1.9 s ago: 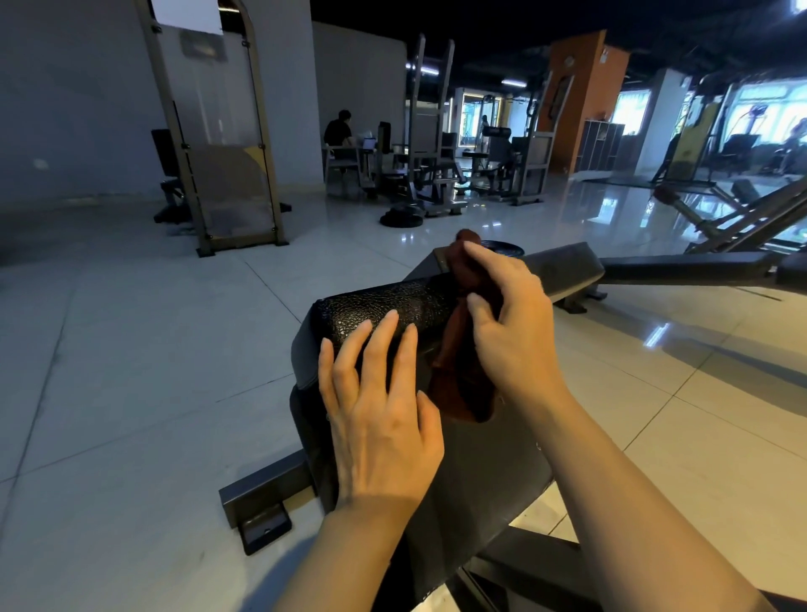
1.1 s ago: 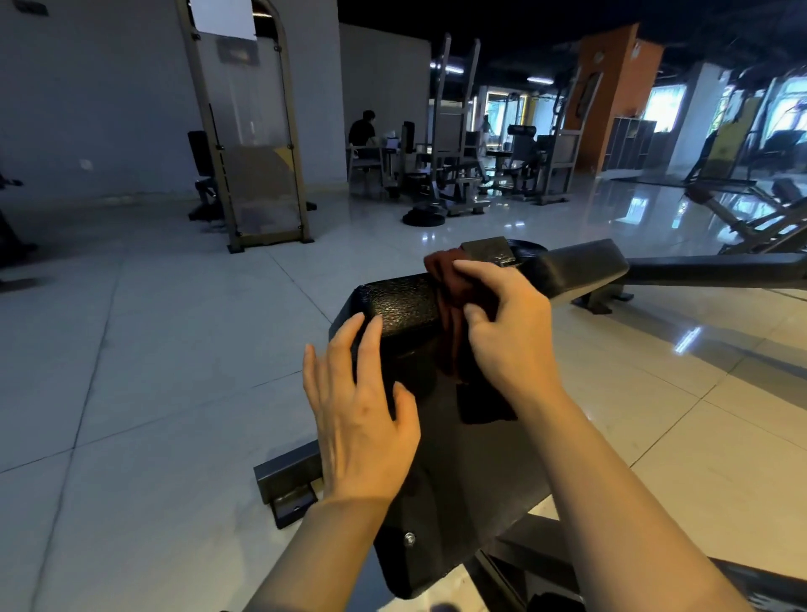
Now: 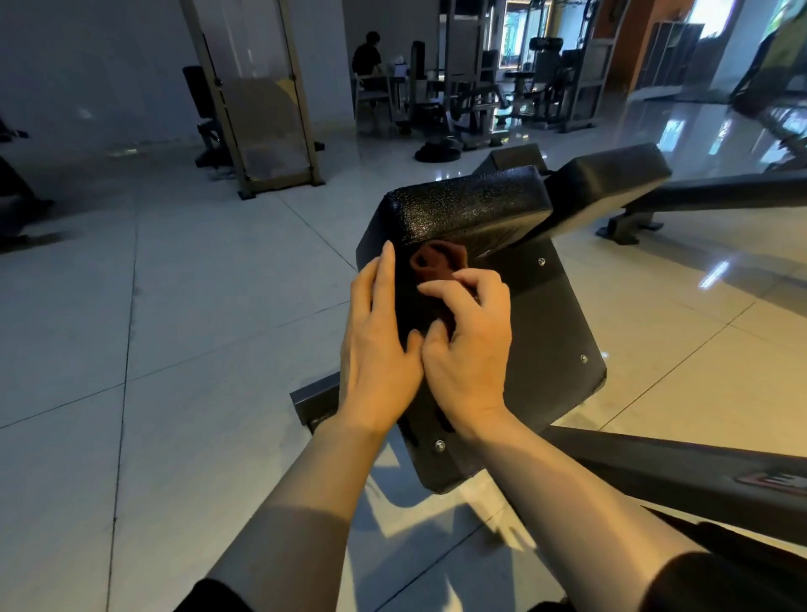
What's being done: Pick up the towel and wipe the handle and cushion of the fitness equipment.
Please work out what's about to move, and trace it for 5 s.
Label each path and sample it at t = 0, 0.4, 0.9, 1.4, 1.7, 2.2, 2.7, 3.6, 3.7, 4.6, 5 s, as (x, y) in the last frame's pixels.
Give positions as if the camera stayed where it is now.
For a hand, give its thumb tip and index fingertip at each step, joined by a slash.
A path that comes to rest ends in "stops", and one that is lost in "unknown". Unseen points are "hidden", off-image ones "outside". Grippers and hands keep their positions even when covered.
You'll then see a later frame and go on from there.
reddish-brown towel: (438, 265) (457, 282) (422, 291) (404, 282) (407, 279) (415, 279) (436, 282) (457, 317) (403, 307) (406, 309) (414, 310)
left hand: (423, 325)/(388, 242) (402, 347)/(372, 270) (373, 348)/(374, 268) (371, 351)/(381, 282) (345, 359)/(362, 282) (370, 340)/(386, 273) (361, 336)/(382, 274) (360, 337)/(375, 283) (362, 338)/(378, 283) (353, 348)/(373, 287) (357, 349)/(375, 286)
right hand: (442, 320)/(430, 285) (451, 294)/(472, 254) (426, 291)/(437, 273) (394, 297)/(402, 281) (399, 293)/(404, 280) (418, 277)/(420, 273) (422, 286)/(440, 269) (404, 306)/(400, 297) (404, 323)/(399, 310) (401, 303)/(422, 291) (407, 308)/(436, 288)

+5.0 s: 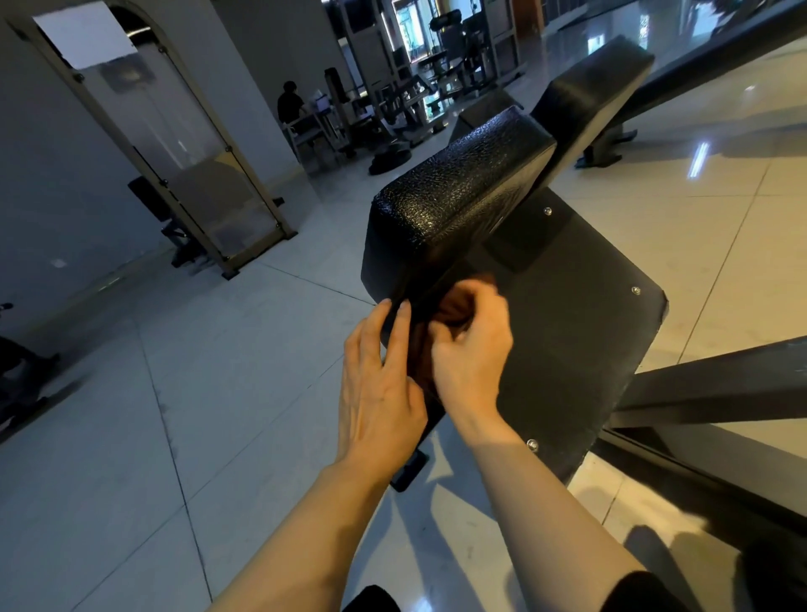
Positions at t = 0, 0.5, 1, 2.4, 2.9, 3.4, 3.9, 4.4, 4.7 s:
reddish-brown towel: (449, 313) (462, 298) (434, 299) (513, 240) (534, 207) (518, 232) (539, 182) (532, 212) (537, 201)
left hand: (405, 379)/(398, 304) (415, 387)/(405, 308) (416, 379)/(400, 307) (471, 346)/(458, 261) (481, 343)/(476, 262) (485, 354)/(482, 265) (486, 345)/(481, 261) (495, 342)/(480, 259) (497, 340)/(480, 258)
right hand: (441, 314)/(463, 279) (450, 302)/(467, 274) (437, 312)/(434, 285) (506, 240)/(527, 214) (512, 218)/(525, 198) (508, 234)/(523, 202) (530, 208)/(541, 187) (530, 219)/(543, 188) (520, 216)/(534, 182)

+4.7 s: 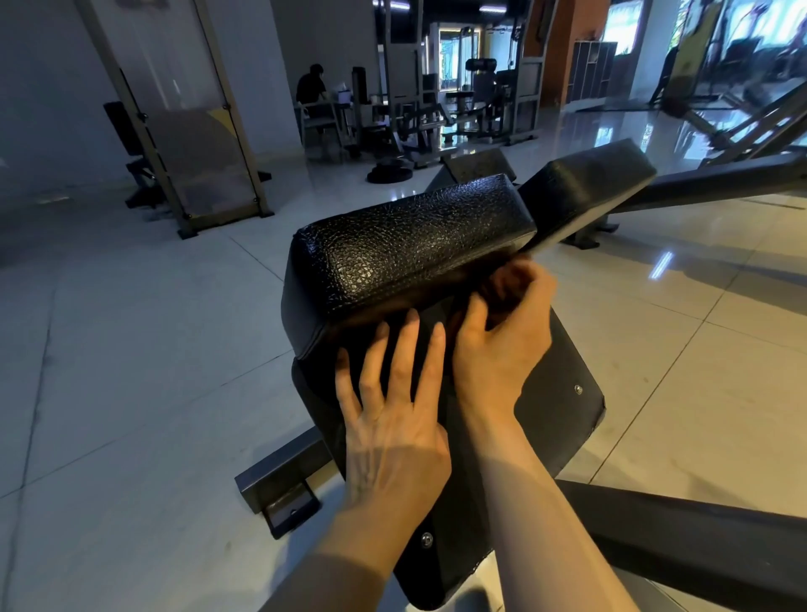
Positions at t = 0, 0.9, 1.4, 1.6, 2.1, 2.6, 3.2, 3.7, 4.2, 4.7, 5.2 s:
reddish-brown towel: (504, 284) (437, 347) (427, 340) (398, 362) (440, 325) (440, 320) (470, 291) (480, 300) (504, 277) (486, 302) (453, 313)
left hand: (421, 422)/(426, 327) (364, 435)/(384, 354) (316, 459)/(335, 371) (329, 459)/(344, 368) (371, 446)/(381, 356) (382, 426)/(382, 344) (397, 421)/(397, 335) (407, 424)/(414, 328) (425, 410)/(429, 319) (417, 405)/(424, 322) (373, 416)/(388, 340)
right hand: (483, 294)/(507, 262) (450, 341)/(462, 322) (424, 351)/(438, 325) (397, 369)/(400, 351) (444, 339)/(449, 315) (440, 336)/(437, 311) (470, 324)/(471, 301) (497, 312)/(495, 280) (501, 299)/(502, 274) (495, 315)/(499, 289) (441, 330)/(445, 307)

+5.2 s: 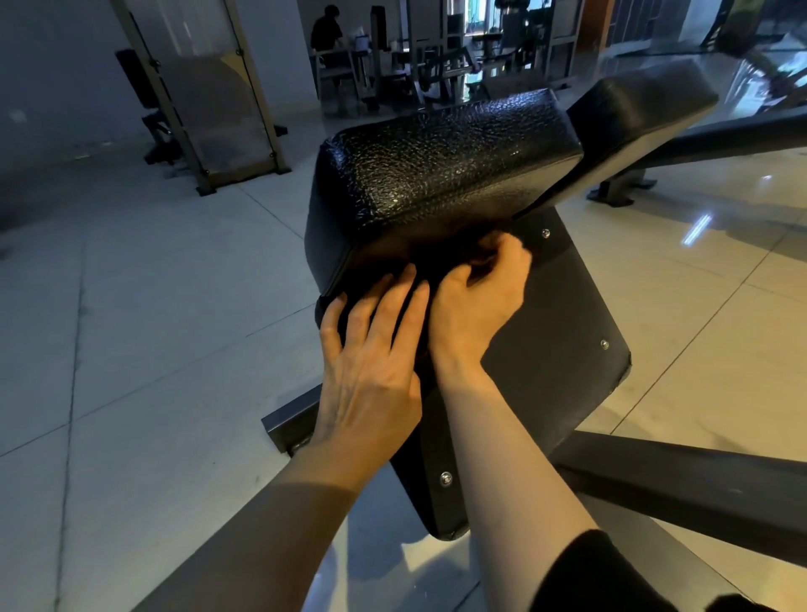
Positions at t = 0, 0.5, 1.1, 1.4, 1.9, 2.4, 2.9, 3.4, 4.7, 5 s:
reddish-brown towel: (482, 252) (443, 292) (400, 344) (389, 409) (366, 374) (476, 305) (509, 235) (506, 219) (470, 252) (447, 261)
left hand: (397, 354)/(414, 278) (379, 368)/(389, 294) (377, 351)/(370, 319) (365, 345)/(364, 346) (320, 324)/(340, 302) (419, 343)/(426, 296) (389, 332)/(404, 278) (413, 327)/(404, 275) (392, 360)/(401, 287) (368, 365)/(378, 293)
right hand: (468, 271)/(474, 245) (456, 294)/(465, 268) (411, 346)/(421, 319) (406, 385)/(426, 317) (359, 383)/(382, 314) (478, 322)/(503, 297) (454, 273)/(475, 236) (455, 265)/(472, 233) (465, 294)/(473, 255) (439, 302)/(442, 264)

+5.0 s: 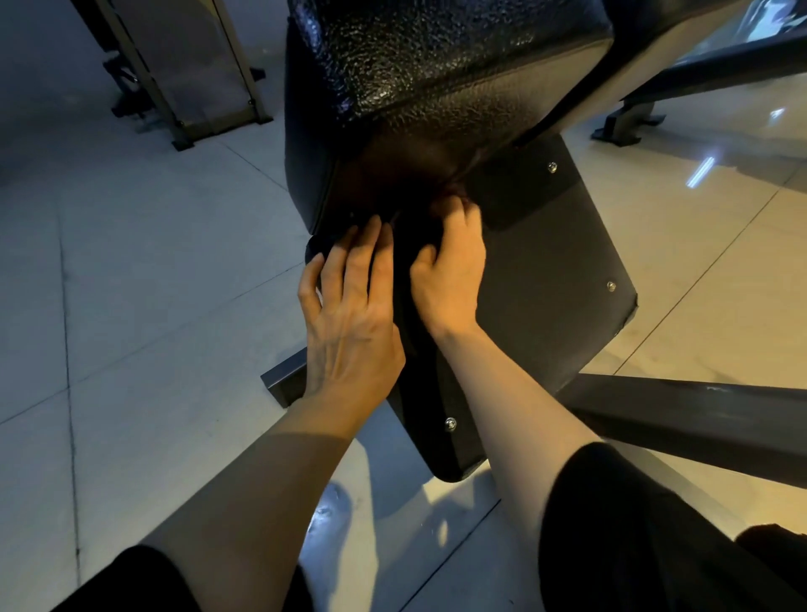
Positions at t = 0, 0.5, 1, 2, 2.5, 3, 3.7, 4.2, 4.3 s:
reddish-brown towel: (450, 193) (483, 180) (440, 220) (481, 174) (383, 241) (347, 256) (370, 277) (419, 225) (395, 238)
left hand: (368, 311)/(375, 230) (363, 306)/(366, 231) (366, 307)/(367, 230) (383, 305)/(389, 221) (361, 309)/(351, 241) (333, 300)/(294, 231) (341, 321)/(314, 242) (359, 317)/(323, 242) (357, 316)/(332, 241)
right hand: (442, 240)/(445, 197) (442, 225)/(452, 184) (449, 233)/(456, 202) (454, 220)/(466, 172) (395, 249)/(398, 219) (359, 257)/(371, 232) (389, 254)/(409, 236) (385, 251)/(397, 241) (380, 249)/(390, 233)

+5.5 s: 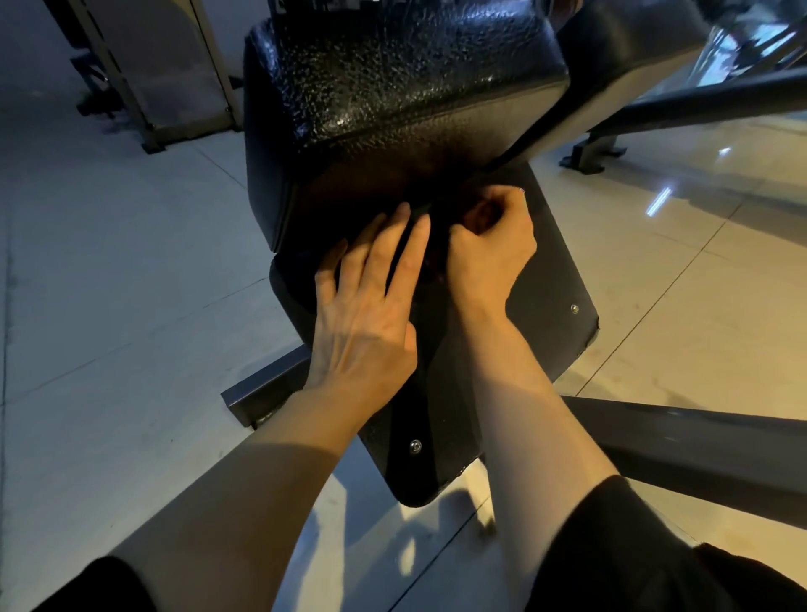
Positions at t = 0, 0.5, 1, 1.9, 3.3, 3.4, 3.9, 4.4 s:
reddish-brown towel: (482, 215) (555, 127) (518, 146) (306, 246) (456, 213) (474, 197) (432, 230) (447, 204)
left hand: (392, 312)/(412, 216) (411, 311)/(433, 193) (363, 342)/(385, 229) (308, 345)/(258, 259) (355, 328)/(376, 241) (353, 327)/(376, 242) (348, 325)/(361, 247) (316, 345)/(315, 245)
right hand: (472, 218)/(497, 186) (526, 172)/(567, 118) (486, 195)/(515, 147) (302, 259)/(310, 246) (441, 239)/(448, 207) (443, 231)/(456, 198) (421, 245)/(431, 215) (427, 226)/(435, 194)

